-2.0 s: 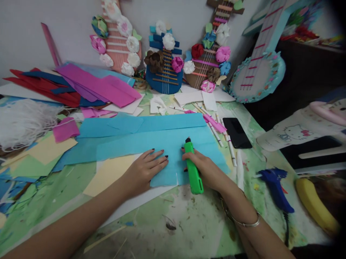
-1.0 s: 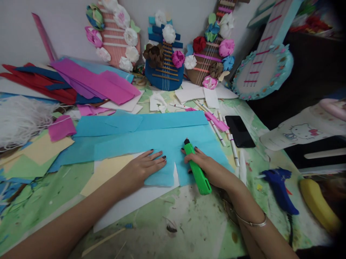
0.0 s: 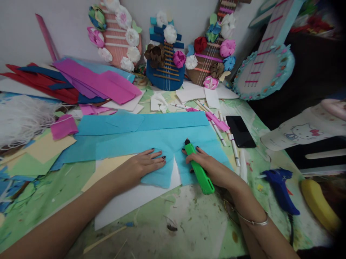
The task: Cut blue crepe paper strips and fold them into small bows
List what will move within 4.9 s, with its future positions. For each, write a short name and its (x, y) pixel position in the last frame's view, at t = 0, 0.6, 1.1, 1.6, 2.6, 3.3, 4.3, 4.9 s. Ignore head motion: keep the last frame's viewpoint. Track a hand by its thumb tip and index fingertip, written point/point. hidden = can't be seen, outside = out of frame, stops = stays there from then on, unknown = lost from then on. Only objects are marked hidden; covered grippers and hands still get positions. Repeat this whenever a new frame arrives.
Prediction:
green utility knife: (198, 168) (194, 168) (196, 167) (196, 166) (215, 152) (205, 157) (190, 176) (192, 175)
left hand: (153, 170)/(168, 164) (151, 169)/(168, 156) (152, 166)/(168, 156) (151, 166)/(168, 156) (160, 147)/(166, 146) (159, 138)/(161, 137) (159, 136)/(160, 133) (158, 136)/(160, 132)
right hand: (197, 168)/(185, 166) (188, 172)/(183, 164) (188, 171)/(184, 164) (191, 171)/(184, 164) (205, 151)/(209, 138) (201, 156)/(198, 147) (196, 172)/(182, 170) (196, 172)/(182, 170)

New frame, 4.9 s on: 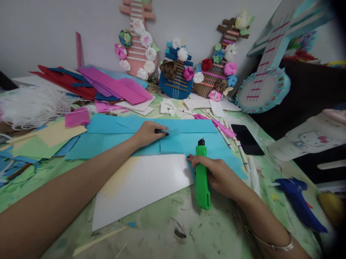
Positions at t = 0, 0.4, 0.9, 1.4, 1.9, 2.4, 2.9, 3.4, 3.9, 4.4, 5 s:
green utility knife: (202, 175) (218, 175) (198, 160) (198, 171) (199, 171) (199, 171) (195, 171) stops
left hand: (167, 134)/(168, 132) (166, 134)/(168, 131) (166, 133)/(169, 131) (166, 133)/(168, 130) (166, 133)/(168, 130) (166, 133)/(168, 131) (164, 127)/(169, 119) (162, 147)/(158, 145) (161, 149)/(160, 145) (160, 147)/(158, 147) (170, 163)/(171, 156)
right hand: (205, 172)/(191, 168) (207, 171)/(204, 162) (195, 158)/(191, 154) (197, 164)/(190, 164) (195, 165)/(190, 165) (196, 164)/(190, 164) (194, 165)/(187, 165) stops

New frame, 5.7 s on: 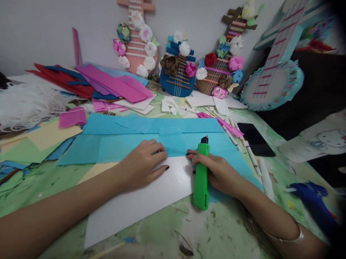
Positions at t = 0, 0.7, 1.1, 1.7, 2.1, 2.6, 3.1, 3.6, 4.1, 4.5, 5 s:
left hand: (167, 165)/(167, 162) (163, 169)/(170, 163) (160, 167)/(168, 159) (164, 175)/(165, 163) (159, 162)/(161, 157) (172, 173)/(177, 160) (174, 177)/(182, 160) (178, 181)/(186, 159) (180, 182)/(186, 158) (172, 173)/(172, 164) (171, 175)/(178, 160)

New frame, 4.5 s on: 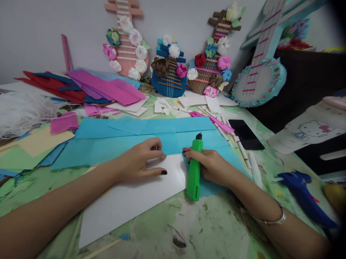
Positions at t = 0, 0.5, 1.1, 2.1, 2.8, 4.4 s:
green utility knife: (195, 168) (191, 174) (195, 175) (207, 142) (208, 138) (215, 142)
left hand: (164, 171)/(165, 162) (164, 172)/(171, 158) (160, 152)/(157, 158) (145, 132)/(144, 136) stops
right hand: (199, 163)/(186, 161) (195, 168)/(181, 169) (200, 175)/(184, 158) (209, 149)/(204, 135) (210, 136)/(207, 141) (207, 144)/(211, 140)

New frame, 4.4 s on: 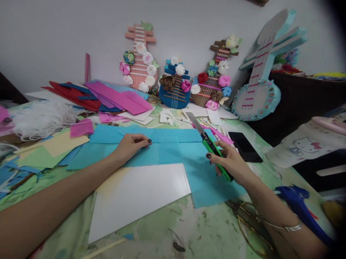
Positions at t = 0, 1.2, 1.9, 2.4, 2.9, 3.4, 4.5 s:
green utility knife: (214, 153) (207, 153) (206, 158) (206, 159) (206, 159) (205, 160) (208, 164)
left hand: (152, 141)/(150, 144) (171, 135)/(171, 133) (174, 133)/(170, 131) (171, 134)/(167, 133) (170, 134)/(165, 133) (169, 136)/(165, 136) (169, 138)/(167, 138)
right hand: (207, 154)/(211, 150) (215, 162)/(214, 156) (216, 164)/(210, 158) (216, 164)/(208, 158) (216, 161)/(204, 154) (217, 162)/(202, 154) (220, 169)/(205, 161)

